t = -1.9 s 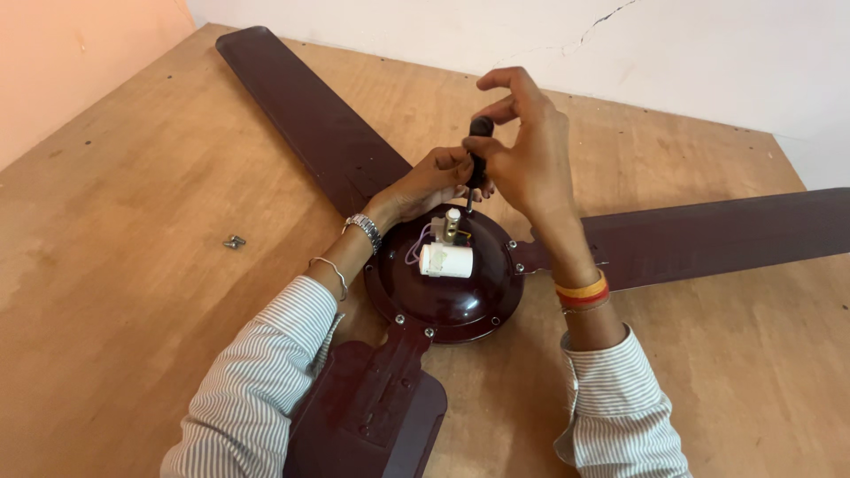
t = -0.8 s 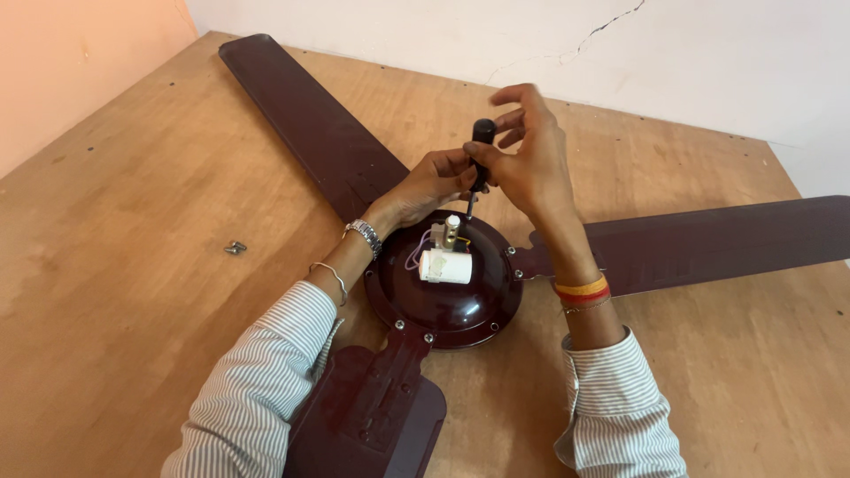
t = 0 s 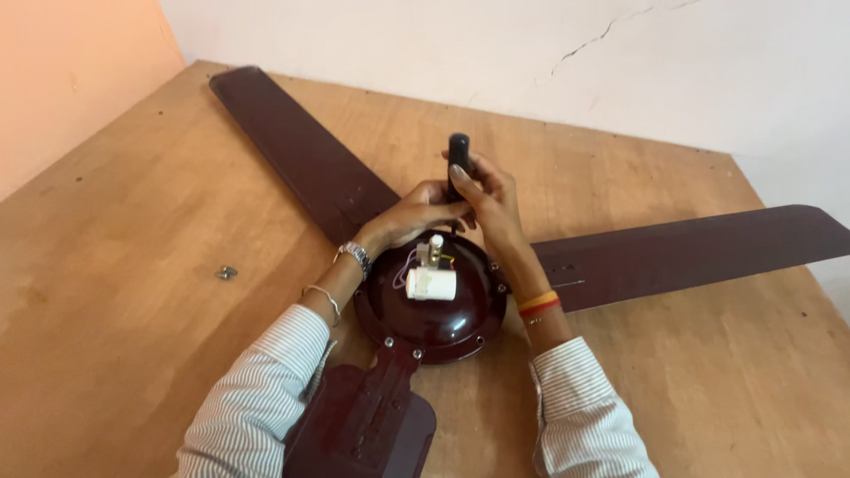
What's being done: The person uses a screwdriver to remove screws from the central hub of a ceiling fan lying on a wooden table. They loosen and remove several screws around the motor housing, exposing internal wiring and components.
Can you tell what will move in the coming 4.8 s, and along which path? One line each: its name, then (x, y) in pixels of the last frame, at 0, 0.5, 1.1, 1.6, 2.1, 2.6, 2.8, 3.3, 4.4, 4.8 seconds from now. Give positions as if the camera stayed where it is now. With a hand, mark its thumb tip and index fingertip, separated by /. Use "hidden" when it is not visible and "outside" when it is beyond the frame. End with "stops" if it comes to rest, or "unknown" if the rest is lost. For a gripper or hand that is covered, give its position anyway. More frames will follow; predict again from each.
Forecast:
black-handled screwdriver: (456, 181) (465, 180) (458, 188) (464, 188) (475, 188) (480, 187) (480, 187) (475, 188) stops
left hand: (470, 204)/(476, 198) (462, 193)/(472, 198) (464, 194)/(470, 205) (463, 201)/(478, 203) (464, 201)/(475, 195) (466, 205)/(479, 181) (467, 203)/(477, 179) (464, 206)/(479, 188) (467, 210)/(474, 194) (461, 196)/(473, 198)
right hand: (455, 171)/(447, 156) (463, 179)/(462, 155) (473, 173)/(450, 172) (475, 184)/(460, 174) (483, 177)/(467, 164) (501, 171)/(479, 156) (500, 171)/(476, 155) (488, 172)/(469, 159) stops

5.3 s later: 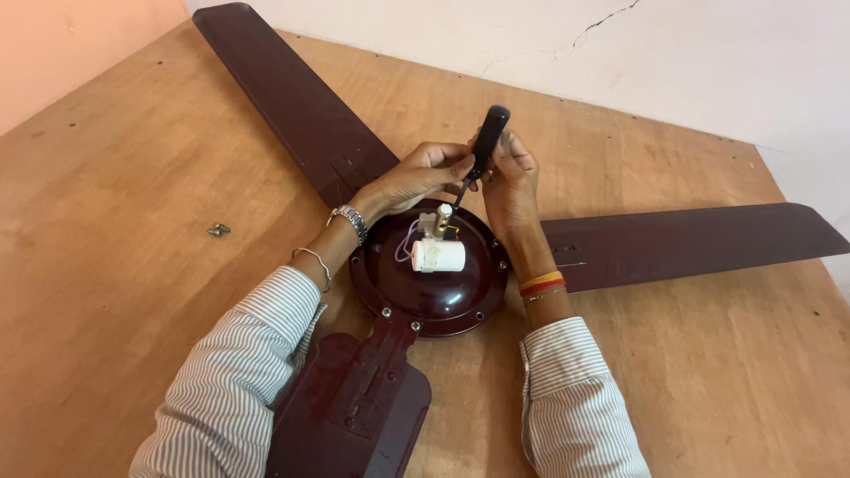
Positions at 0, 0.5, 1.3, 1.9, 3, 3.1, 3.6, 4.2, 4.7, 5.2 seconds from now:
left hand: (468, 166)/(482, 167) (472, 166)/(485, 166) (474, 174)/(477, 167) (475, 173)/(479, 171) (472, 181)/(479, 173) (473, 179)/(479, 171) (472, 182)/(479, 175) (474, 185)/(480, 179) (476, 186)/(478, 180) (470, 205)/(437, 179)
right hand: (501, 138)/(484, 138) (489, 142)/(480, 123) (483, 142)/(474, 130) (490, 139)/(481, 134) (484, 140)/(477, 133) (490, 139)/(481, 137) (482, 146)/(481, 138) (474, 143)/(471, 135) (472, 148)/(472, 136) (477, 143)/(466, 129)

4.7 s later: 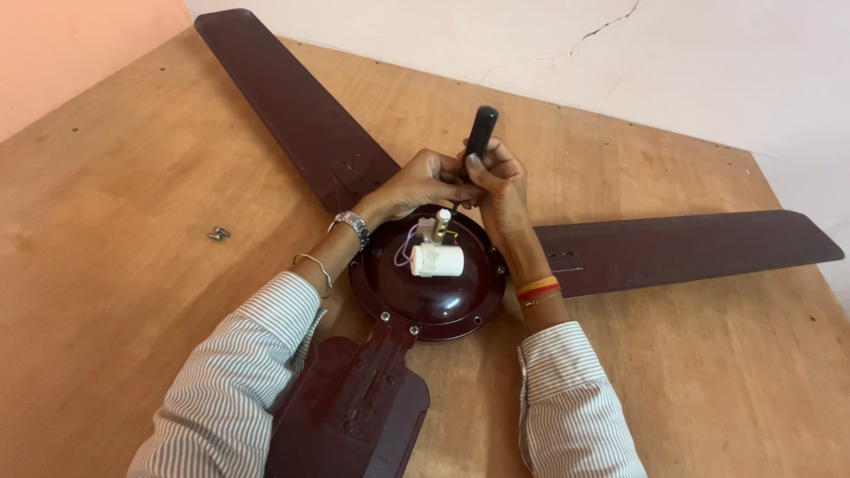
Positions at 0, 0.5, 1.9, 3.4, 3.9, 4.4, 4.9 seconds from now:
left hand: (474, 193)/(476, 187) (468, 211)/(436, 186) (461, 200)/(463, 199) (460, 208)/(459, 205) (462, 209)/(462, 207) (458, 215)/(458, 211) (461, 217)/(452, 208)
right hand: (471, 155)/(470, 144) (475, 151)/(464, 137) (471, 157)/(463, 143) (458, 167)/(461, 153) (465, 164)/(461, 150) (488, 152)/(476, 144) (486, 154)/(477, 146)

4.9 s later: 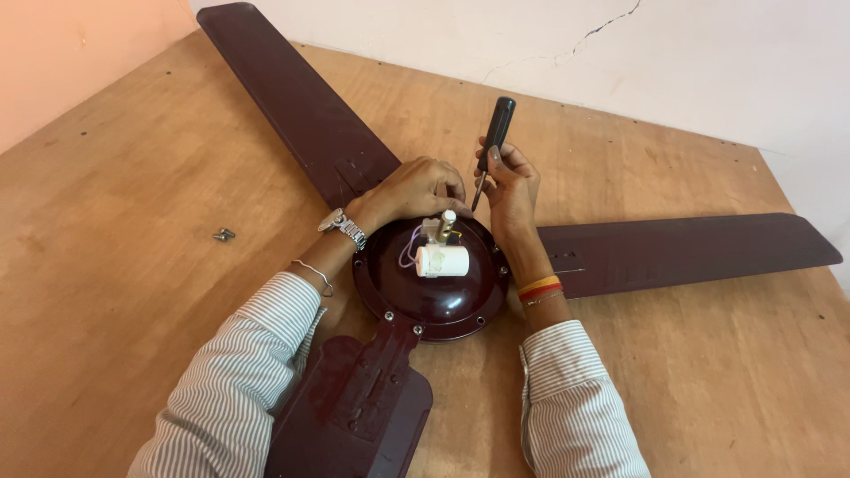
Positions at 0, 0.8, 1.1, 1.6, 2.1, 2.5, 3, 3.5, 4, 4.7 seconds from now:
black-handled screwdriver: (490, 151) (482, 169) (494, 176) (557, 206) (510, 229) (505, 238) (497, 250) (542, 259) (569, 291) (546, 309)
maroon three-blade ceiling fan: (432, 272) (432, 272) (432, 272) (432, 272) (477, 310) (438, 297) (423, 313) (418, 295) (424, 300) (424, 300)
small metal screw: (469, 215) (274, 219) (199, 220) (281, 229) hidden hidden hidden hidden hidden hidden
left hand: (465, 215)/(456, 206) (265, 211)/(257, 200) (203, 216)/(198, 209) (281, 220)/(279, 215) (243, 225)/(228, 217) (467, 303)/(472, 276) (517, 321)/(553, 295) (482, 338)/(524, 276) (486, 338)/(520, 262) (499, 323)/(507, 248)
right hand: (490, 152)/(481, 144) (480, 165)/(476, 165) (493, 176)/(486, 175) (560, 200)/(554, 199) (506, 231)/(507, 236) (482, 231)/(488, 230) (503, 249)/(499, 247) (567, 241)/(535, 252) (630, 268)/(566, 306) (583, 289)/(512, 267)

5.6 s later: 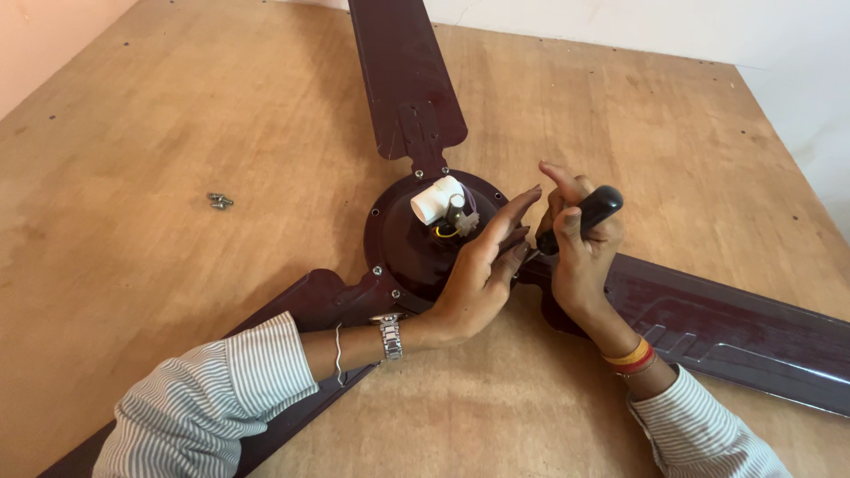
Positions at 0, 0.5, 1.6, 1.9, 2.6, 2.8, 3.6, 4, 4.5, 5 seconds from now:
black-handled screwdriver: (560, 232) (565, 233) (541, 238) (544, 239) (542, 249) (542, 230) (541, 249) (541, 259) (551, 253) (539, 250)
left hand: (526, 247)/(536, 188) (522, 251)/(538, 192) (520, 261)/(552, 231) (521, 260)/(551, 223) (543, 261)/(556, 238) (526, 257)/(543, 233) (543, 279)/(548, 265) (544, 266)/(564, 257) (547, 270)/(564, 247) (555, 272)/(557, 260)
right hand: (569, 211)/(546, 171) (581, 208)/(540, 181) (529, 223)/(557, 183) (546, 210)/(562, 185) (597, 251)/(537, 236) (547, 246)/(530, 195) (533, 261)/(532, 239) (591, 277)/(543, 239) (600, 259)/(564, 212) (583, 282)/(556, 204)

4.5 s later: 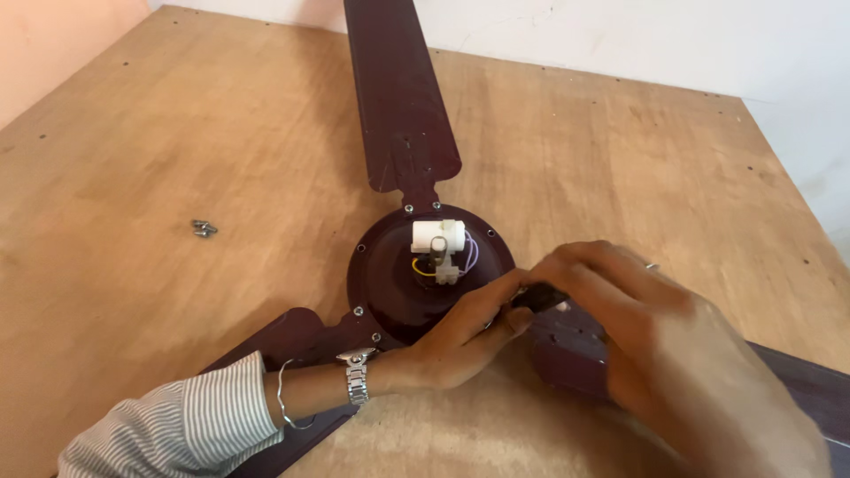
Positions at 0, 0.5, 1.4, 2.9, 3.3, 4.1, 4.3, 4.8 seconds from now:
left hand: (531, 315)/(549, 290) (538, 318)/(542, 305) (533, 317)/(543, 296) (523, 313)/(542, 286) (531, 323)/(542, 271) (533, 324)/(533, 285) stops
right hand: (585, 310)/(547, 258) (567, 332)/(539, 248) (614, 325)/(526, 274) (511, 317)/(522, 273) (531, 300)/(521, 280) (518, 316)/(531, 268) (518, 308)/(525, 280) (528, 308)/(519, 291)

